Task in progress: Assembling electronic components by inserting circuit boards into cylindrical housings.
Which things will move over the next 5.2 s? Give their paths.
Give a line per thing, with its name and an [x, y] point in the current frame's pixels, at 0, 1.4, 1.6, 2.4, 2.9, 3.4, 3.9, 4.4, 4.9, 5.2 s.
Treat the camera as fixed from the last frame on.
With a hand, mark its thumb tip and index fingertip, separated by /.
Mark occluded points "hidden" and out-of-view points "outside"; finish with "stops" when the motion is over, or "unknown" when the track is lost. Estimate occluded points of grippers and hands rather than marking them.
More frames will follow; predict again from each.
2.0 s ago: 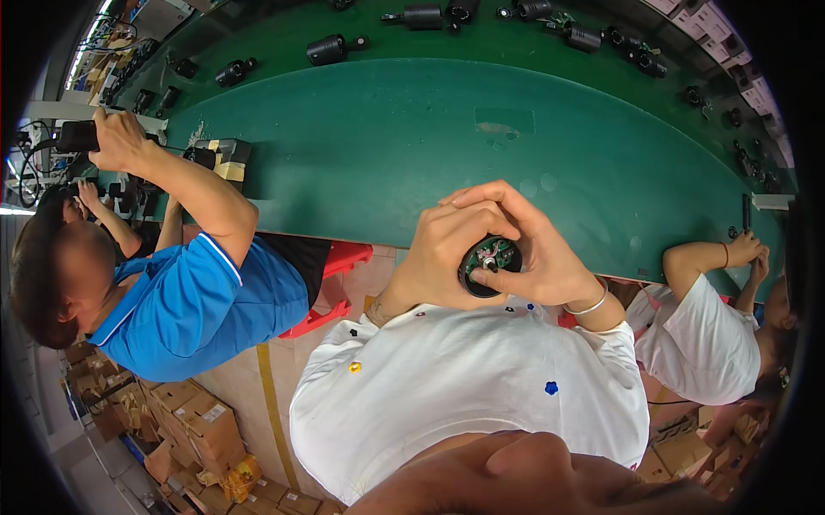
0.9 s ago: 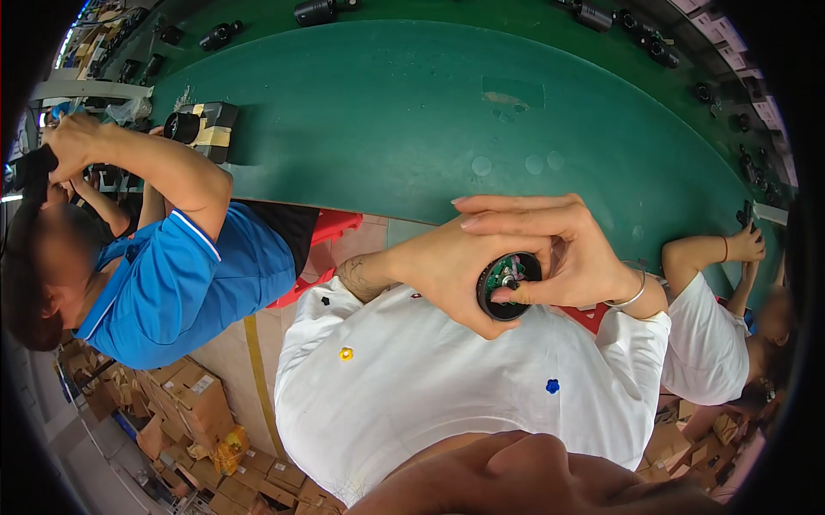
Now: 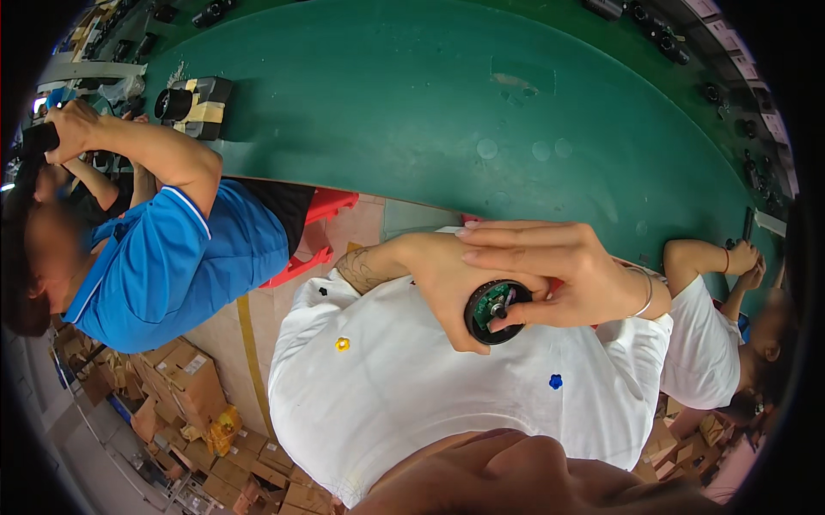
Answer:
black cylindrical housing with circuit board: [498, 312] [494, 261] [491, 251] [493, 211] [603, 109] [680, 63] [711, 66] stops
black cylindrical housing with circuit board: [606, 6] [606, 6] [606, 6] [606, 6] [606, 6] [606, 6] outside hidden [512, 190] [496, 217]
left hand: [486, 344]/[522, 309] [523, 299]/[539, 255] [537, 269]/[537, 224] [539, 227]/[523, 173] [499, 169]/[463, 104] [465, 164]/[451, 141] [458, 160]/[446, 143] [452, 155]/[440, 137] [512, 214]/[532, 137] [489, 252]/[539, 178]
right hand: [508, 315]/[467, 267] [524, 319]/[488, 213] [531, 302]/[527, 174] [488, 238]/[492, 159] [565, 128]/[585, 93] [646, 69]/[654, 51] outside outside [539, 202]/[568, 135] [563, 164]/[547, 142]

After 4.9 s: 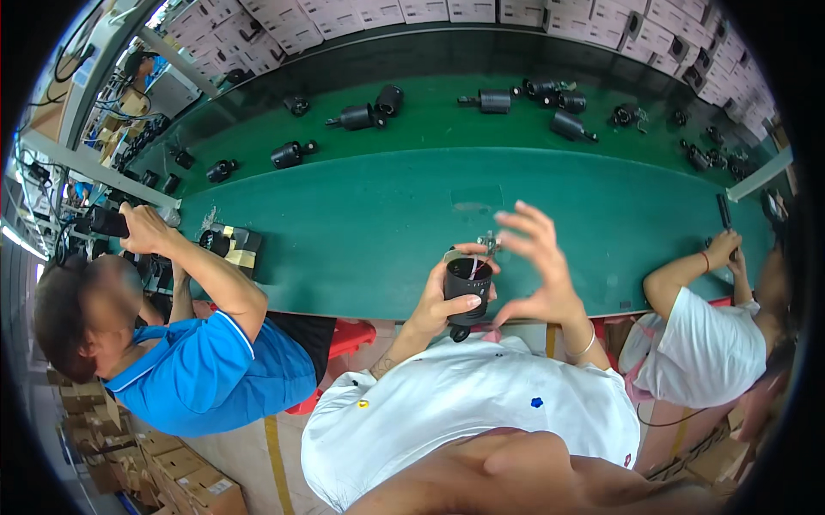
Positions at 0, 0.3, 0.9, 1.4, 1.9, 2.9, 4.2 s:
black cylindrical housing with circuit board: [467, 288] [461, 310] [475, 321] [455, 321] [473, 315] [476, 289] [469, 282]
left hand: [474, 305]/[479, 247] [459, 335]/[484, 274] [485, 350]/[496, 290] [430, 350]/[482, 273] [482, 346]/[501, 297] [498, 322]/[491, 274] [491, 292]/[480, 263]
right hand: [489, 291]/[488, 237] [506, 258]/[489, 246] [503, 271]/[499, 259] [528, 278]/[523, 225] [500, 262]/[496, 236] [494, 290]/[493, 281] [479, 288]/[473, 283]

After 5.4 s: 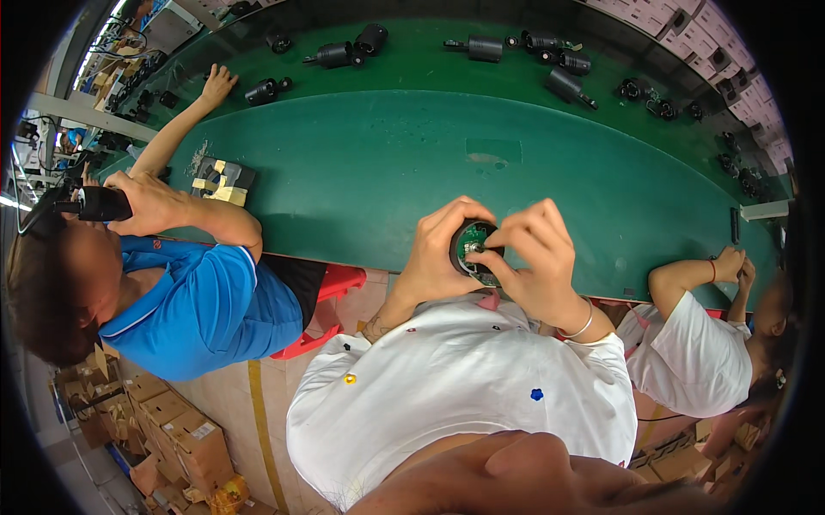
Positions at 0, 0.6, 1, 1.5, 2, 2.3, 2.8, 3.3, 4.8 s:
black cylindrical housing with circuit board: [477, 250] [479, 252] [477, 246] [468, 227] [464, 228] [459, 234] [457, 237] [455, 235] [458, 245]
left hand: [489, 271]/[492, 225] [502, 265]/[474, 178] [494, 252]/[473, 173] [486, 229]/[448, 170] [484, 226]/[445, 170] [488, 232]/[441, 183] [485, 229]/[436, 192] [488, 227]/[438, 192] [487, 237]/[459, 223]
right hand: [478, 256]/[481, 242] [474, 268]/[457, 224] [472, 259]/[453, 218] [459, 236]/[453, 201] [456, 239]/[447, 202] [480, 252]/[472, 204] [476, 299]/[485, 266] [477, 273]/[486, 255] [455, 261]/[457, 244]

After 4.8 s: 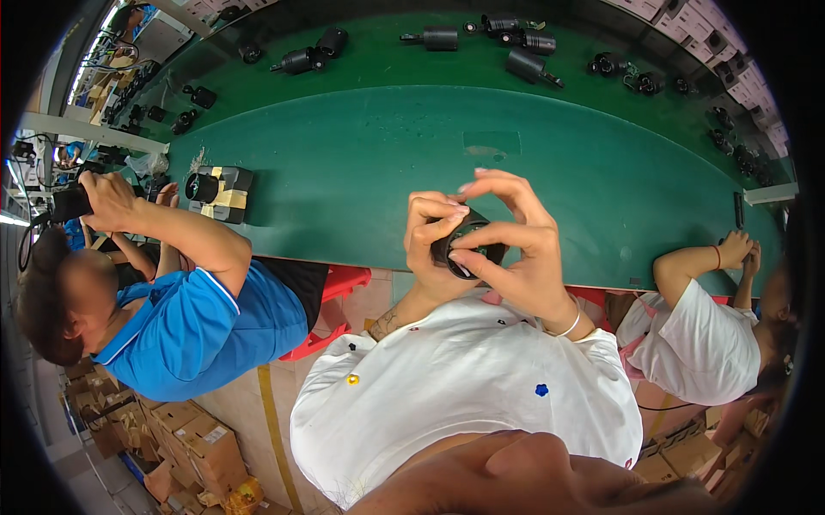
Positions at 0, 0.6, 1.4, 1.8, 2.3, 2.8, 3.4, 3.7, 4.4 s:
black cylindrical housing with circuit board: [467, 245] [476, 242] [481, 236] [608, 92] [610, 101] stops
black cylindrical housing with circuit board: [500, 23] [500, 23] [500, 23] [500, 23] [500, 23] [474, 13] [474, 249] [486, 269] [493, 270]
left hand: [495, 234]/[466, 221] [493, 232]/[470, 220] [504, 236]/[475, 203] [448, 228]/[420, 204] [440, 236]/[429, 227] [430, 237]/[421, 231] [483, 256]/[467, 181] [493, 303]/[508, 227] [500, 305]/[509, 228]
right hand: [463, 261]/[465, 243] [460, 260]/[474, 200] [484, 242]/[483, 178] [602, 97]/[611, 80] [541, 43]/[549, 24] [458, 15]/outside [487, 276]/[466, 224] [528, 202]/[521, 173] [543, 213]/[548, 217]

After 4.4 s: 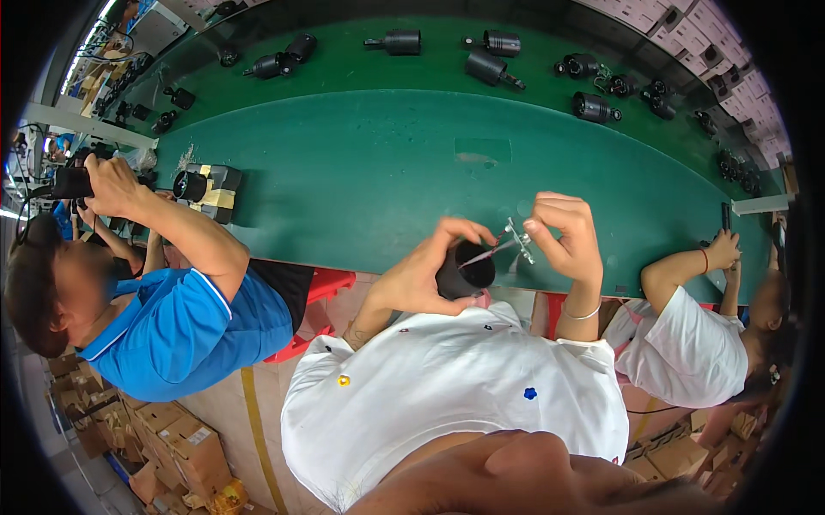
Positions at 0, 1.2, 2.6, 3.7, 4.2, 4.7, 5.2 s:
black cylindrical housing with circuit board: [467, 269] [472, 252] [468, 243] [476, 248] stops
left hand: [476, 304]/[484, 230] [484, 290]/[481, 215] [499, 253]/[472, 193] [497, 237]/[469, 223] [489, 230]/[468, 215] [494, 240]/[463, 219] [492, 242]/[459, 221]
right hand: [519, 215]/[524, 219] [500, 232]/[510, 223] [495, 241]/[492, 242] [496, 262]/[476, 261] [490, 251]/[478, 244] [480, 255]/[477, 210] [472, 261]/[467, 217]

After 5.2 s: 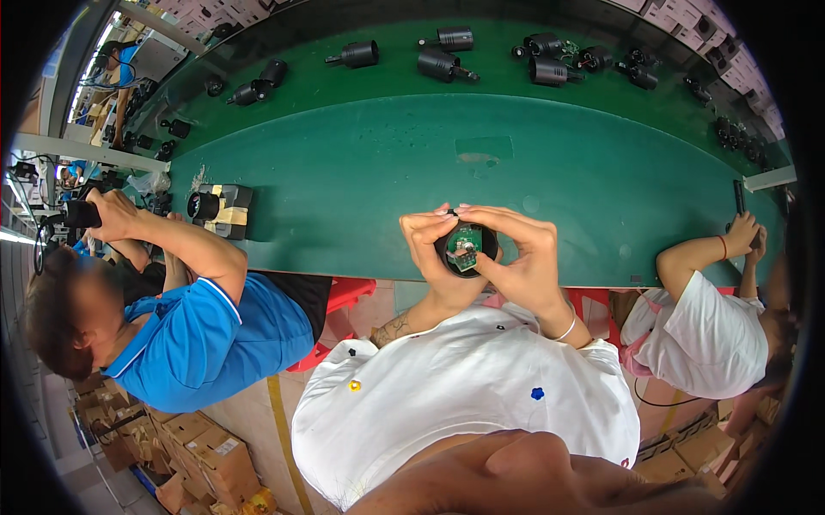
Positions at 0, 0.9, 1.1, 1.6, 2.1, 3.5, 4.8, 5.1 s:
black cylindrical housing with circuit board: [465, 247] [482, 251] [473, 244] [473, 241] [468, 257] [463, 245] [472, 245] [465, 242]
left hand: [493, 240]/[455, 221] [497, 248]/[479, 201] [495, 243]/[475, 194] [483, 238]/[469, 201] [500, 255]/[470, 218] [478, 231]/[453, 217] [492, 242]/[470, 215] [490, 241]/[462, 211]
right hand: [473, 261]/[462, 217] [482, 266]/[465, 221] [479, 259]/[474, 211] [487, 252]/[499, 229] [473, 261]/[478, 255] [446, 251]/[474, 214] [471, 256]/[486, 209] [470, 250]/[480, 207]

